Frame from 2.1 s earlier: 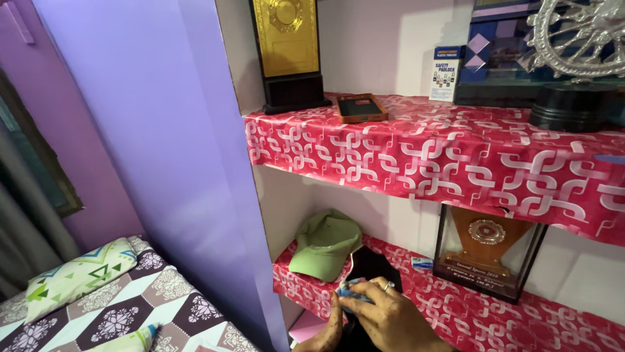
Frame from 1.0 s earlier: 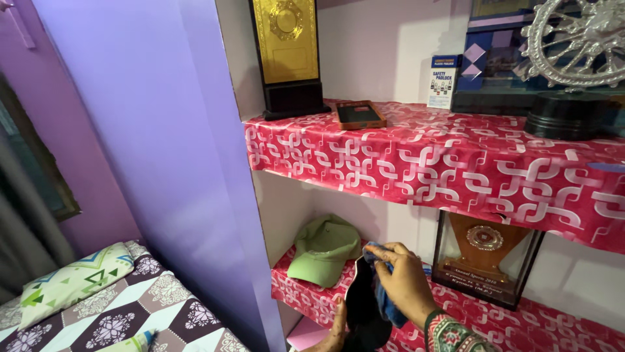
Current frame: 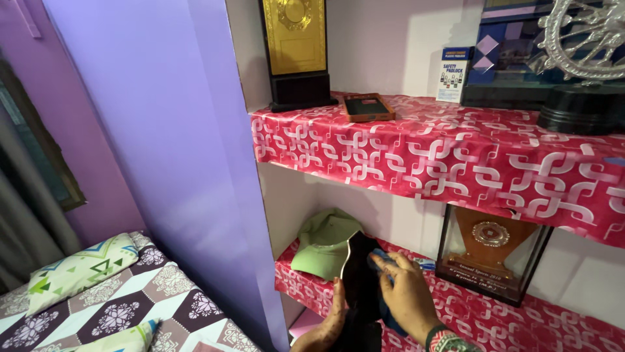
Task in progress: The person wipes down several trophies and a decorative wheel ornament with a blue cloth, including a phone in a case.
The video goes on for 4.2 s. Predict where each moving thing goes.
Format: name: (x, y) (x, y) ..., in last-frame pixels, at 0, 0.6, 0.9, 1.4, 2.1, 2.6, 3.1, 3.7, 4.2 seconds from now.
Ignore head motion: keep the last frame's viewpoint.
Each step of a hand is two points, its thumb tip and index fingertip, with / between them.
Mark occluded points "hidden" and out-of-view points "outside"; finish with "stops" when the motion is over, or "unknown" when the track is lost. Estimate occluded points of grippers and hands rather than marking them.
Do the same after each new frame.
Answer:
shield-shaped football trophy: (361, 295) (346, 286) (349, 285) (349, 268) (331, 275) (321, 261) (314, 221) (358, 145) (497, 94)
blue cloth: (384, 274) (366, 278) (367, 273) (349, 282) (357, 292) (361, 291) (351, 259) (425, 200) outside
left hand: (328, 312)/(335, 286) (317, 313)/(330, 281) (320, 306)/(335, 272) (323, 283)/(348, 284) (302, 277)/(313, 271) (293, 261)/(317, 264) (295, 215)/(318, 223) (365, 152)/(362, 175) (534, 99)/(470, 133)
right hand: (381, 276)/(372, 255) (371, 295)/(355, 273) (368, 283)/(359, 261) (353, 302)/(339, 285) (365, 316)/(351, 304) (372, 305)/(359, 291) (328, 304)/(341, 233) (395, 233)/(408, 167) (560, 196)/(571, 112)

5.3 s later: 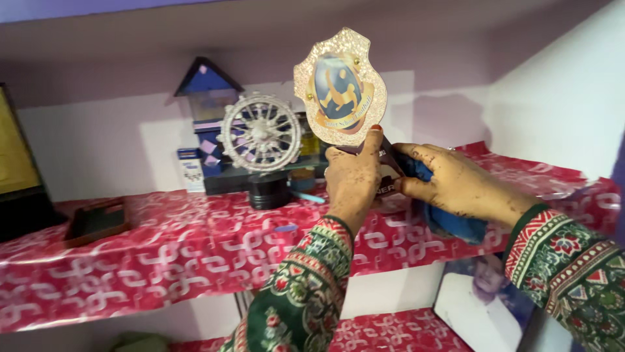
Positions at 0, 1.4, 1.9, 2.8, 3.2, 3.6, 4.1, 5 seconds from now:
shield-shaped football trophy: (352, 122) (496, 115) (495, 114) (501, 113) (500, 113) (500, 114) (496, 113) (479, 121)
blue cloth: (449, 217) (549, 189) (549, 191) (553, 197) (553, 198) (553, 198) (540, 158) (376, 180)
left hand: (379, 129)/(341, 146) (511, 146)/(463, 138) (495, 171)/(462, 147) (496, 164)/(468, 154) (494, 165)/(467, 159) (495, 166)/(466, 160) (489, 181)/(468, 171) (336, 196)/(333, 191)
right hand: (399, 186)/(396, 147) (518, 168)/(527, 164) (508, 166)/(532, 158) (505, 160)/(526, 160) (501, 166)/(523, 160) (501, 167)/(524, 161) (516, 157)/(541, 144) (379, 184)/(372, 173)

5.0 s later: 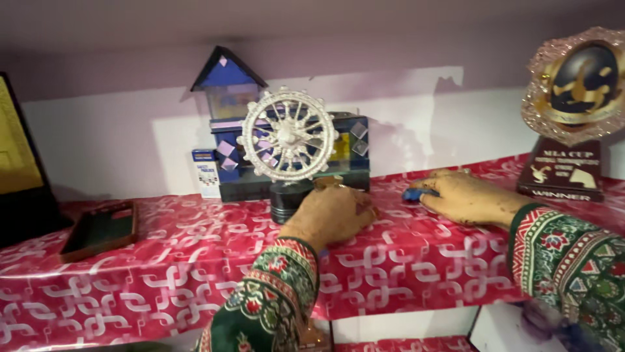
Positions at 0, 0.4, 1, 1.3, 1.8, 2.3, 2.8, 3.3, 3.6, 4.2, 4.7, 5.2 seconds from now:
blue cloth: (418, 195) (384, 178) (380, 186) (387, 198) (391, 214) (444, 205) (444, 205) (444, 205) (444, 205) (386, 196) (418, 186) (422, 186)
gold and blue bangle stack: (328, 182) (328, 182) (328, 182) (328, 182) (336, 188) (338, 186) (340, 186) hidden hidden hidden hidden hidden
left hand: (372, 214)/(367, 206) (372, 208)/(364, 211) (374, 213)/(372, 204) (371, 215)/(370, 215) (342, 226)/(341, 209) (343, 226)/(342, 212) (350, 211)/(350, 202) (352, 211)/(345, 198) (358, 216)/(343, 193) (361, 210)/(350, 191) (390, 189)/(393, 175) (388, 173)/(385, 174)
right hand: (421, 200)/(411, 186) (391, 181)/(384, 176) (388, 193)/(376, 183) (392, 207)/(379, 196) (397, 222)/(388, 209) (357, 222)/(348, 202) (357, 212)/(359, 192) (360, 202)/(348, 173) (361, 199)/(356, 182) (363, 207)/(358, 174) (404, 194)/(414, 185) (409, 195)/(419, 187)

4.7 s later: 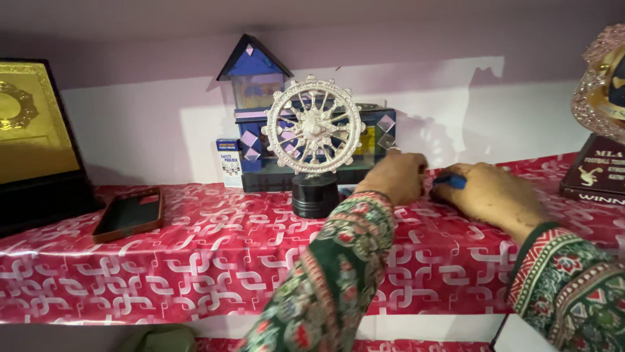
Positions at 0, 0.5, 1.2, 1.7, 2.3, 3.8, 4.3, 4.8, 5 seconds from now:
blue cloth: (451, 182) (455, 181) (457, 182) (454, 186) (457, 183) (459, 186) (418, 172) (336, 190) (343, 207)
bunch of blue and white pens: hidden (346, 194) (346, 194) (368, 193) hidden (412, 137) (357, 157) (324, 194) (324, 187)
left hand: (419, 184)/(422, 169) (416, 167)/(413, 168) (416, 178)/(413, 175) (395, 204)/(372, 206) (398, 199)/(383, 191) (414, 143)/(407, 137) (372, 160)/(367, 174) (325, 210)/(323, 206) (329, 205)/(328, 225)
right hand: (435, 189)/(446, 180) (441, 191)/(451, 182) (440, 194)/(454, 185) (444, 195)/(458, 180) (443, 197)/(457, 184) (446, 195)/(458, 185) (405, 136)/(406, 120) (322, 160)/(334, 163) (348, 144)/(341, 164)

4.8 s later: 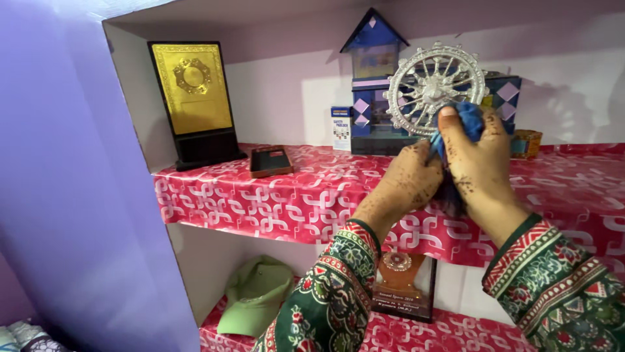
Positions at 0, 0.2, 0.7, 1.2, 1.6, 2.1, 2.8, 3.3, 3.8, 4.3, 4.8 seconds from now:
blue cloth: (461, 132) (461, 151) (452, 135) (470, 172) (446, 165) (446, 161) (442, 169) (442, 184) (490, 163) (507, 187) (503, 190)
bunch of blue and white pens: (436, 147) (439, 138) (415, 130) (409, 152) (405, 132) (420, 133) (420, 131) (419, 127) (434, 123) (487, 127) (504, 117)
left hand: (436, 159)/(433, 158) (444, 153)/(438, 172) (428, 128)/(430, 130) (411, 134)/(412, 138) (413, 129)/(412, 128) (428, 144)/(417, 133) (429, 124)/(421, 137) (426, 119)/(423, 130) (440, 103)/(455, 114) (496, 98)/(485, 113) (485, 98)/(490, 116)
right hand: (447, 109)/(454, 115) (471, 97)/(458, 118) (442, 114)/(459, 98) (473, 117)/(455, 140) (430, 122)/(430, 131) (433, 112)/(431, 121) (455, 111)/(430, 138) (440, 111)/(429, 153) (485, 98)/(488, 146) (502, 122)/(480, 147) (511, 126)/(491, 132)

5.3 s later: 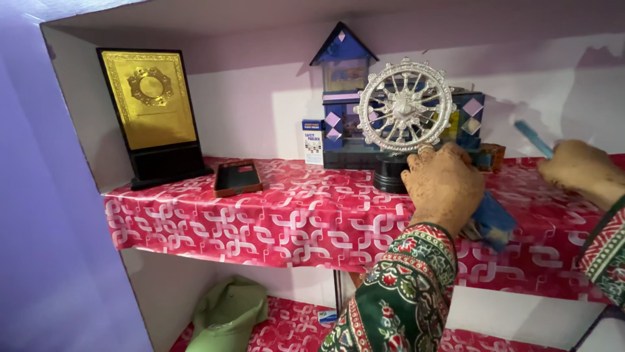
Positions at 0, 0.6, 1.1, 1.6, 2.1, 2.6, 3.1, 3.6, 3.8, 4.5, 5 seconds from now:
blue cloth: (490, 219) (494, 217) (493, 210) stops
bunch of blue and white pens: (542, 147) (533, 166) (527, 165) (542, 162) (536, 162) (545, 161) (535, 161) (543, 159) stops
left hand: (469, 168)/(462, 159) (470, 166)/(459, 159) (485, 151)/(483, 140) (476, 162)/(476, 156) stops
right hand: (542, 168)/(553, 173) (548, 172)/(542, 161) (542, 176)/(543, 167) (563, 168)/(555, 152) (568, 166)/(555, 166) (573, 170)/(568, 166) (559, 170)/(556, 165) (561, 169)/(563, 155) (558, 168)/(561, 151) (546, 165)/(549, 145) (547, 111)/(548, 105)

